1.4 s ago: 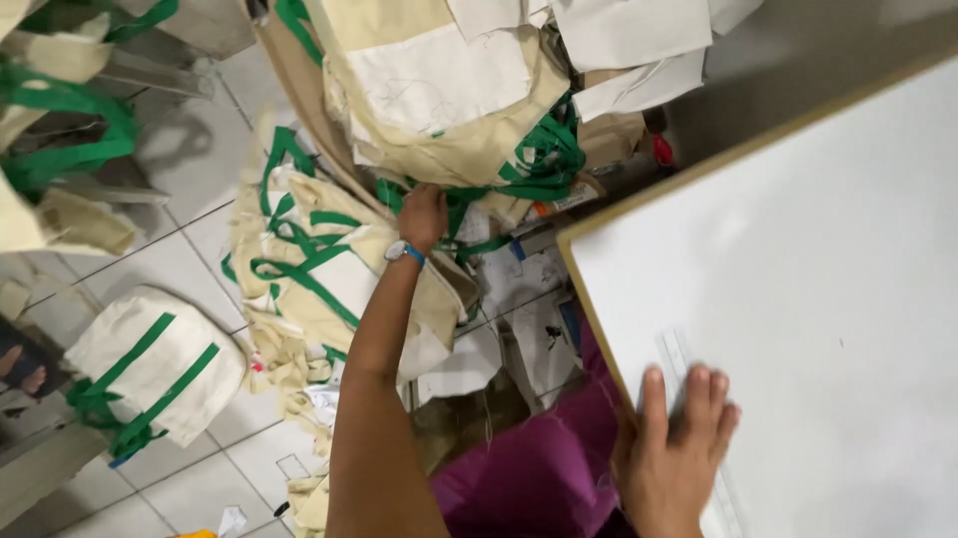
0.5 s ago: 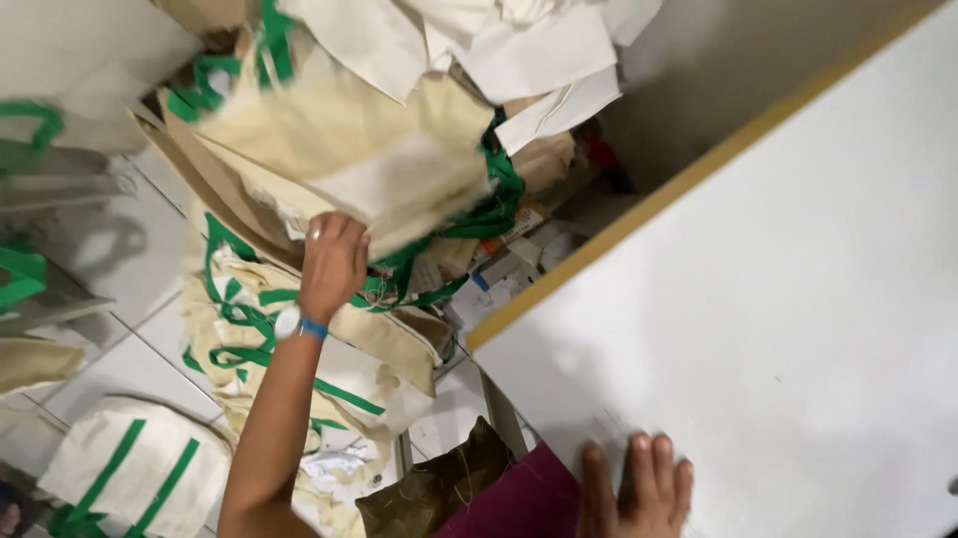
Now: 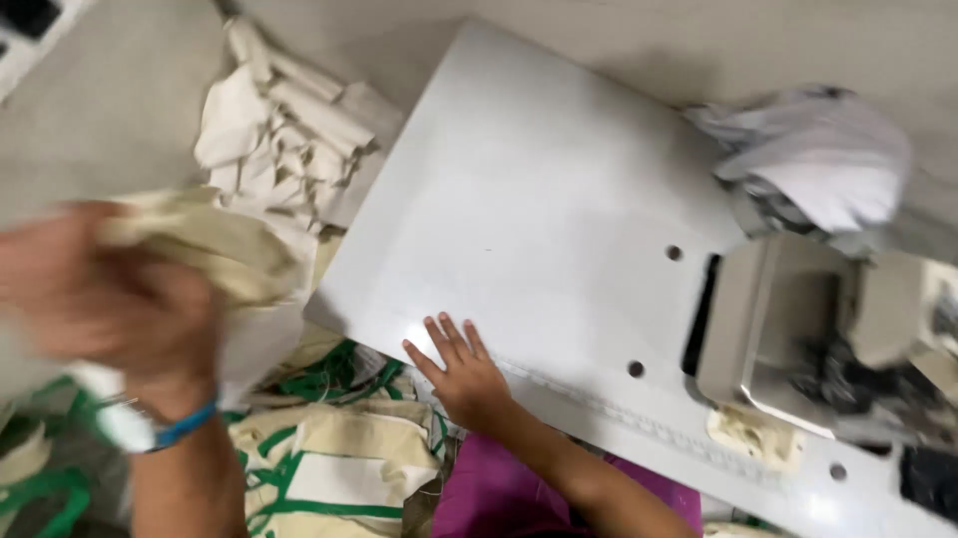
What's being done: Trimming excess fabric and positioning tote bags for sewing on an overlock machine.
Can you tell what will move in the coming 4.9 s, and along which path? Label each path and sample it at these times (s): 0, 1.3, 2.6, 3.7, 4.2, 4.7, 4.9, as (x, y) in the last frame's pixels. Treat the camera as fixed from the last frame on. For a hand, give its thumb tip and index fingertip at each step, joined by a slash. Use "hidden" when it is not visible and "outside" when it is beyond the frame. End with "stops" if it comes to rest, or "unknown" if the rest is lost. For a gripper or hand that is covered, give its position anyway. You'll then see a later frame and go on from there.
cream and white tote bag with green handles: (225, 276) (512, 309) (483, 331) (471, 345) (471, 325) (469, 288) (463, 292)
large black scissors: hidden outside (639, 507) (538, 466) (494, 444) (430, 403) (401, 395)
narrow cream fabric strip: hidden hidden (426, 400) (416, 423) (427, 411) (448, 398) (426, 398)
left hand: (104, 248)/(98, 214) (565, 407)/(600, 437) (544, 454)/(548, 450) (518, 486)/(519, 492) (519, 494)/(520, 488) (532, 493)/(525, 491) (524, 491)/(515, 491)
right hand: (439, 375)/(405, 344) outside outside (575, 517)/(589, 501) (523, 477)/(538, 484) (445, 419)/(469, 426) (427, 422)/(455, 423)

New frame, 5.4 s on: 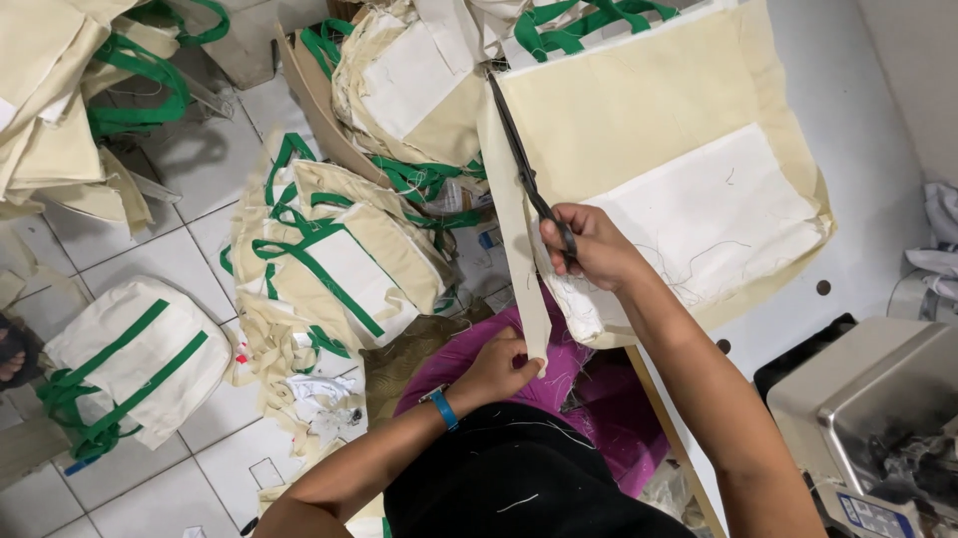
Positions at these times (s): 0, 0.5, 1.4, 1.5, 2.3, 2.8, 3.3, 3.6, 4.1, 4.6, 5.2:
cream and white tote bag with green handles: (656, 167) (651, 176) (759, 265) (787, 273) outside outside outside outside (736, 256) (727, 264) (727, 264)
large black scissors: (531, 187) (648, 253) (687, 493) (693, 505) (673, 387) (689, 449) (597, 389) (651, 422) (683, 468) (668, 431) (645, 388)
narrow cream fabric strip: (512, 232) (477, 264) hidden hidden hidden hidden hidden hidden hidden hidden hidden
tangle of loose threads: (681, 269) (681, 269) hidden hidden (880, 385) (611, 379) (665, 409) hidden hidden hidden hidden
bunch of white thread ends: hidden hidden hidden hidden hidden hidden hidden hidden (723, 302) (737, 312) (765, 295)
left hand: (545, 365)/(532, 364) (475, 278)/(472, 263) (826, 346)/(775, 340) (820, 357)/(773, 345) (761, 319)/(717, 329) (537, 310)/(522, 337) (567, 373)/(542, 399) (393, 346)/(417, 300) (730, 279)/(748, 253) (750, 311)/(731, 311) (778, 297)/(762, 298)
right hand: (537, 222)/(551, 241) (622, 312)/(637, 313) outside outside (702, 436)/(629, 423) (710, 519)/(650, 499) (611, 430)/(598, 444) (634, 481)/(647, 492) (638, 514)/(643, 515) (682, 488)/(627, 479) (663, 434)/(628, 436)

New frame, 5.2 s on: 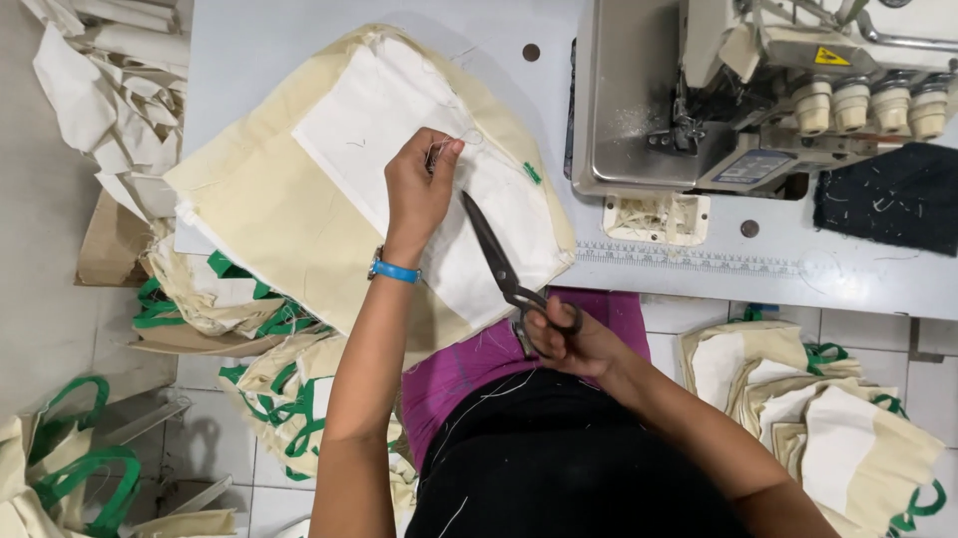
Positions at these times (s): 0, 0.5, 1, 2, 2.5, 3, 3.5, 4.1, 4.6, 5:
cream and white tote bag with green handles: (367, 191) (367, 191) (367, 191) (365, 196) (357, 196) (352, 200) (353, 205) (361, 212) (368, 223) (367, 231)
large black scissors: (509, 281) (522, 208) (528, 201) (626, 330) (598, 310) (606, 302) (615, 300) (605, 286) (589, 277) (576, 247)
bunch of white thread ends: (457, 145) (446, 158) (448, 169) (546, 380) stops
left hand: (455, 141)/(454, 152) (451, 150)/(449, 162) (450, 162)/(450, 174) (570, 234)/(581, 213) (553, 212)/(567, 197) (559, 244)/(563, 226) (565, 264)/(567, 259) (564, 294)/(564, 294) (565, 315)/(569, 314) (560, 326)/(564, 325)
right hand: (555, 295)/(541, 323) (548, 226)/(544, 252) (545, 259)/(555, 261) (634, 395)/(654, 391) (596, 356)/(602, 366) (605, 351)/(616, 358) (629, 355)/(644, 362) (620, 343)/(634, 346) (601, 332)/(618, 335) (593, 301)/(599, 301)

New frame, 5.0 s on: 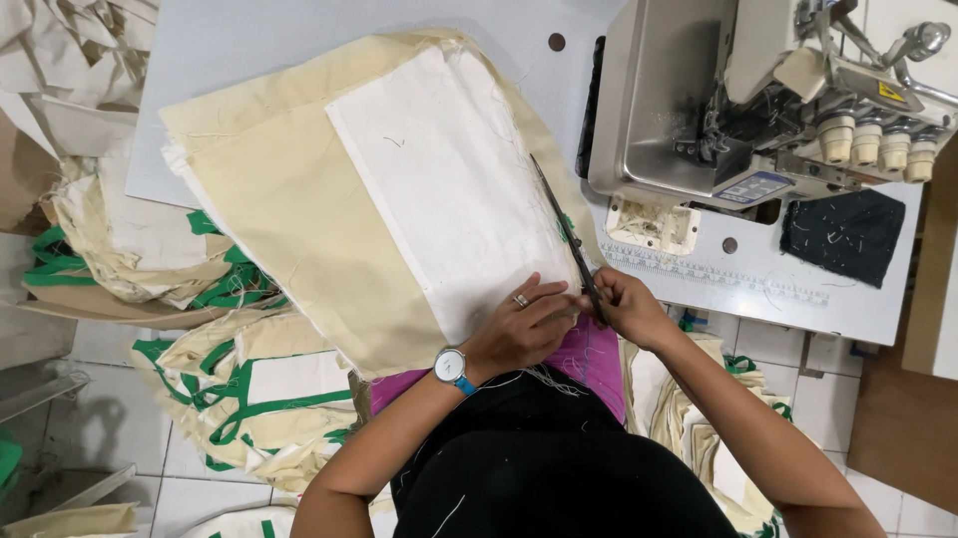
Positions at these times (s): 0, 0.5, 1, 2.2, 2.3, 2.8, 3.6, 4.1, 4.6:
cream and white tote bag with green handles: (382, 202) (386, 203) (384, 205) (404, 190) (414, 185) (410, 187) (404, 201) (382, 215) (379, 223)
large black scissors: (575, 247) (566, 219) (569, 213) (683, 300) (709, 304) (846, 287) (835, 239) stops
left hand: (572, 322)/(576, 322) (449, 88)/(498, 32) (458, 90)/(478, 89) (502, 153)/(517, 158) (491, 152)/(510, 155) (415, 143)/(395, 175) (450, 172)/(473, 146) (509, 193)/(515, 167) (473, 187)/(488, 177)
right hand: (586, 300)/(592, 302) (559, 275)/(594, 275) (552, 281)/(594, 277) (657, 370)/(681, 363) (674, 371)/(702, 366) (791, 312)/(806, 337) (796, 241)/(816, 258) (581, 281)/(582, 273) (569, 228)/(568, 220)

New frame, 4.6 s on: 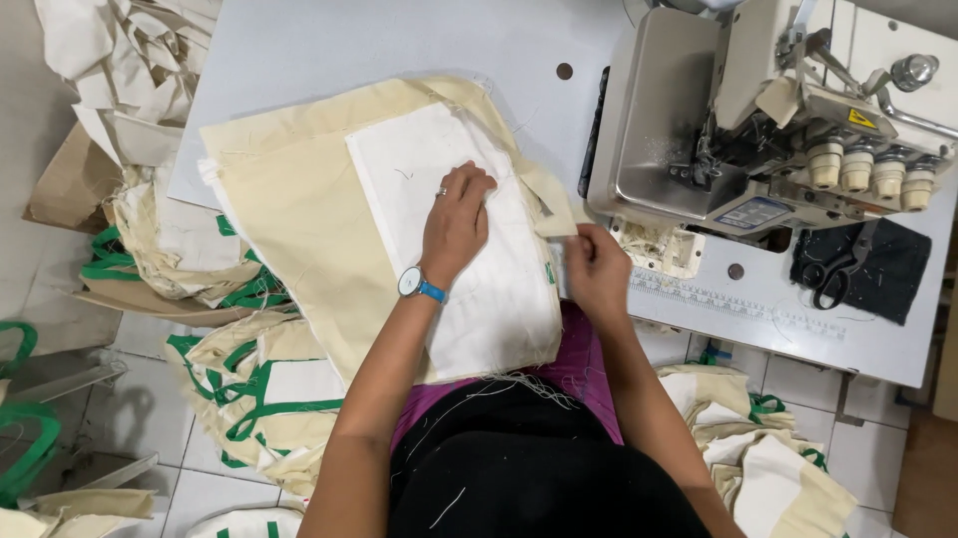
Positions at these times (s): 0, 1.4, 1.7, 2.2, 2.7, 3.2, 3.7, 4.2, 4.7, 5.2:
cream and white tote bag with green handles: (386, 227) (386, 219) (378, 224) (347, 240) (339, 247) (340, 252) (385, 110) (377, 188) (379, 194) (374, 197)
large black scissors: (838, 266) (877, 347) (553, 318) (490, 262) (472, 226) (465, 226) (501, 173) (502, 247) (517, 276) (519, 260)
left hand: (478, 199)/(492, 189) (455, 206)/(429, 180) (428, 212)/(429, 217) (415, 208)/(415, 203) (428, 212)/(421, 185) (363, 150)/(359, 145) outside (415, 149)/(422, 152) (434, 173)/(440, 167) (434, 200)/(434, 197)
right hand: (569, 241)/(568, 234) (856, 362)/(836, 344) (588, 378)/(573, 366) (521, 304)/(516, 310) (499, 263)/(495, 273) (486, 285)/(500, 279) (489, 240)/(489, 238) (517, 314)/(517, 309) (535, 344)/(538, 343) (543, 329)/(549, 322)

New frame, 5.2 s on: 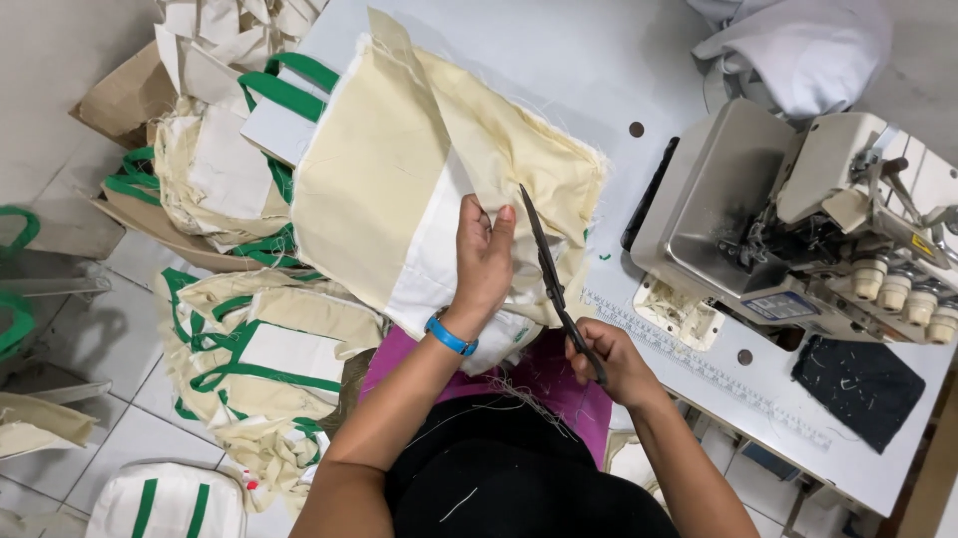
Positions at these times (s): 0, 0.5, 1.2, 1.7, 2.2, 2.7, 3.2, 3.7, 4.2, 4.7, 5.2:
cream and white tote bag with green handles: (442, 194) (442, 195) (434, 196) (423, 199) (424, 192) (416, 196) (405, 193) (424, 185) (433, 194) (422, 205) (423, 203)
large black scissors: (555, 291) (544, 319) (539, 301) (523, 290) (518, 277) (479, 226) (449, 183) (521, 225) (612, 306) (541, 305) (527, 278)
left hand: (496, 213)/(497, 210) (480, 234)/(488, 230) (486, 250)/(488, 260) (475, 261)/(477, 280) (479, 273)/(485, 289) (466, 283)/(476, 285) (459, 276)/(454, 279) (471, 120)/(461, 78) (591, 179)/(580, 156) (477, 192)/(477, 203) (498, 213)/(487, 229)
right hand: (565, 362)/(568, 358) (553, 392)/(565, 378) (552, 364)/(556, 366) (557, 341)/(549, 355) (546, 299)/(545, 325) (498, 239)/(510, 265) (474, 235)/(493, 240) (512, 256)/(510, 276) (590, 379)/(569, 364) (571, 337)/(550, 366) (536, 310)/(519, 330)

